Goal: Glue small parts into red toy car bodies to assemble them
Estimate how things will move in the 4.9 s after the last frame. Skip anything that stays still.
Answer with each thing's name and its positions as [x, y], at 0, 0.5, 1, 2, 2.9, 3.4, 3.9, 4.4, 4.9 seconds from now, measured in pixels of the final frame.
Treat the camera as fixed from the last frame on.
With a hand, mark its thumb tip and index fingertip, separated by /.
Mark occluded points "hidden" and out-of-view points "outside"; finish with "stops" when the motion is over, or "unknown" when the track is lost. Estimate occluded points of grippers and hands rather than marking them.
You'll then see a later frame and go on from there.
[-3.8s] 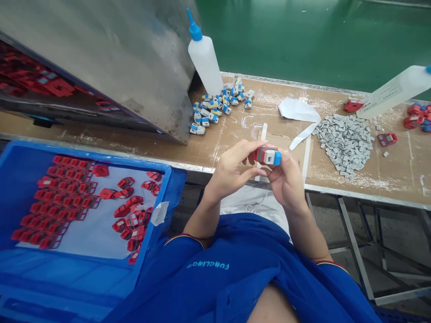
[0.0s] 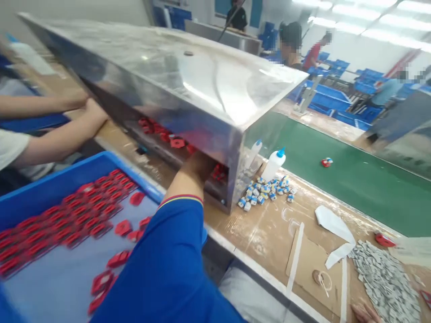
red toy car body: hidden hidden hidden [297, 248] [305, 267] [310, 282] stops
cotton swab glue applicator: [325, 286] [325, 286] [325, 286] [325, 286] [331, 283] [331, 278] [332, 278] [334, 281] [340, 289]

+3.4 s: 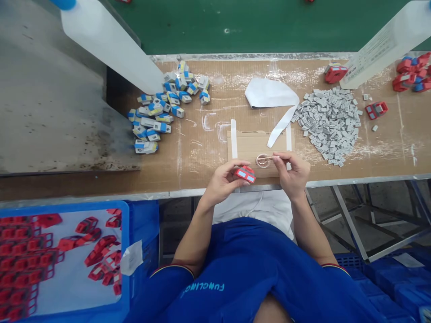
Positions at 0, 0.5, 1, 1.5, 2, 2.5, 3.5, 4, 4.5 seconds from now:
red toy car body: [246, 174] [243, 174] [242, 173] [241, 175] [241, 175] [241, 176] [240, 175] [239, 175] [237, 169]
cotton swab glue applicator: [269, 157] [271, 156] [273, 157] [266, 166] [257, 171] [256, 172] [255, 176] [259, 171] [273, 160]
left hand: [252, 183]/[250, 167] [250, 185]/[247, 170] [242, 179]/[248, 167] [238, 180]/[244, 170] [238, 181]/[244, 170] [239, 181]/[245, 171] [237, 177]/[246, 168] [235, 176]/[243, 166] [240, 185]/[240, 159]
right hand: [274, 156]/[270, 158] [276, 153]/[278, 159] [283, 151]/[285, 157] [275, 163]/[279, 165] [257, 168]/[261, 173] [256, 169]/[260, 175] [250, 174]/[257, 181] [261, 170]/[265, 175] [280, 156]/[277, 151]

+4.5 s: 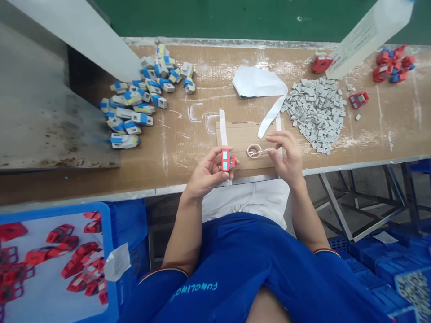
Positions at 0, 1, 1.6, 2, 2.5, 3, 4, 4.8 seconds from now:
red toy car body: [228, 161] [231, 165] [234, 169] [232, 171] [236, 173] [235, 170] [240, 178] [239, 176]
small gray plastic part: hidden hidden [273, 165] [241, 174] [242, 173] [241, 170] [245, 176] [246, 176]
left hand: [232, 177]/[231, 151] [238, 181]/[236, 156] [239, 184]/[240, 159] [239, 185]/[238, 158] [239, 181]/[240, 158] [234, 176]/[239, 157] [238, 181]/[247, 167] [237, 182]/[245, 167]
right hand: [271, 146]/[268, 141] [281, 146]/[279, 147] [271, 166]/[270, 163] [239, 173]/[243, 171] [239, 173]/[247, 170] [238, 169]/[242, 171] [239, 178]/[247, 183] [239, 182]/[247, 185]

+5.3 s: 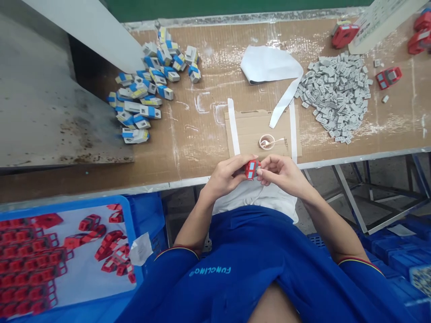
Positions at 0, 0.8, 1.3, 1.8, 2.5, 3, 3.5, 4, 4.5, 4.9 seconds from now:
red toy car body: [252, 170] [251, 174] [250, 175] [250, 166] [244, 164] [242, 168] [237, 162] [242, 168] [252, 165] [258, 161]
small gray plastic part: [259, 169] [257, 174] [256, 177] [255, 166] [248, 165] [247, 168] hidden hidden hidden hidden
left hand: [249, 172]/[258, 159] [250, 179]/[258, 163] [251, 188]/[258, 163] [253, 183]/[251, 152] [246, 180]/[243, 155] [248, 185]/[246, 161] [239, 177]/[232, 149] [241, 181]/[240, 158] [259, 177]/[255, 157] [262, 173]/[260, 156]
right hand: [251, 175]/[260, 173] [250, 181]/[261, 181] [254, 182]/[264, 185] [257, 175]/[259, 181] [249, 173]/[252, 179] [249, 175]/[253, 183] [241, 179]/[243, 157] [245, 178]/[246, 162] [277, 165]/[277, 153] [276, 140]/[274, 140]

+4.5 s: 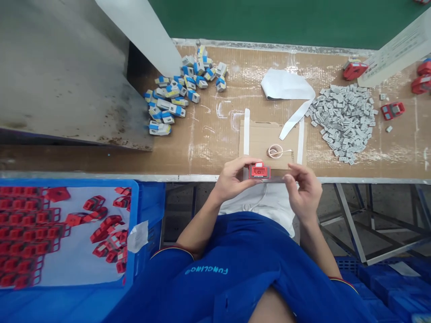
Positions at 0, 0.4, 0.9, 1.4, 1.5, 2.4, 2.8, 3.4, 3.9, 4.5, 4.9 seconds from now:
left hand: [264, 183]/[262, 163] [266, 180]/[266, 164] [265, 177]/[266, 161] [264, 176]/[267, 162] [264, 176]/[267, 162] [264, 179]/[270, 164] [261, 176]/[269, 165] [262, 175]/[268, 163] [262, 177]/[267, 162] [261, 177]/[267, 163] [259, 176]/[267, 164]
right hand: [281, 174]/[283, 163] [284, 151]/[281, 151] [286, 148]/[282, 149] [290, 146]/[286, 148] [288, 147]/[283, 149] [266, 176]/[265, 177] [264, 175]/[264, 179] [265, 173]/[264, 177] [265, 173]/[266, 177] [263, 174]/[265, 179] [263, 175]/[262, 178]

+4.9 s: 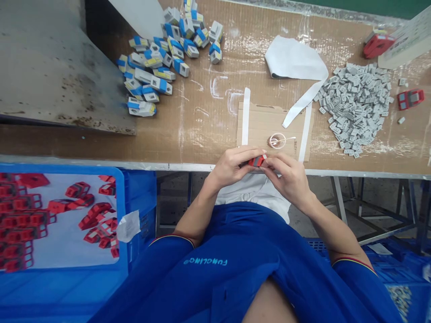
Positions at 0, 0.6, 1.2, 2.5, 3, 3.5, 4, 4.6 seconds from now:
cotton swab glue applicator: [285, 139] [285, 139] [285, 139] [286, 140] [288, 138] [281, 150] [276, 153] [277, 150]
left hand: [258, 167]/[268, 155] [262, 171]/[267, 153] [261, 169]/[268, 153] [262, 171]/[265, 153] [261, 167]/[264, 148] stops
right hand: [263, 166]/[261, 170] [267, 163]/[263, 170] [266, 163]/[263, 170] [294, 137]/[291, 140] [303, 133]/[299, 137] [293, 149]/[293, 148] [281, 154]/[281, 151] [277, 153]/[280, 151]

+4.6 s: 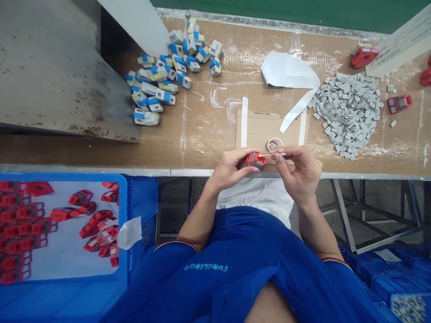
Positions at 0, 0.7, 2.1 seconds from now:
cotton swab glue applicator: [273, 154] [275, 160] [283, 147]
right hand: [274, 156]/[276, 155] [277, 161]/[277, 163] [293, 149]/[292, 149]

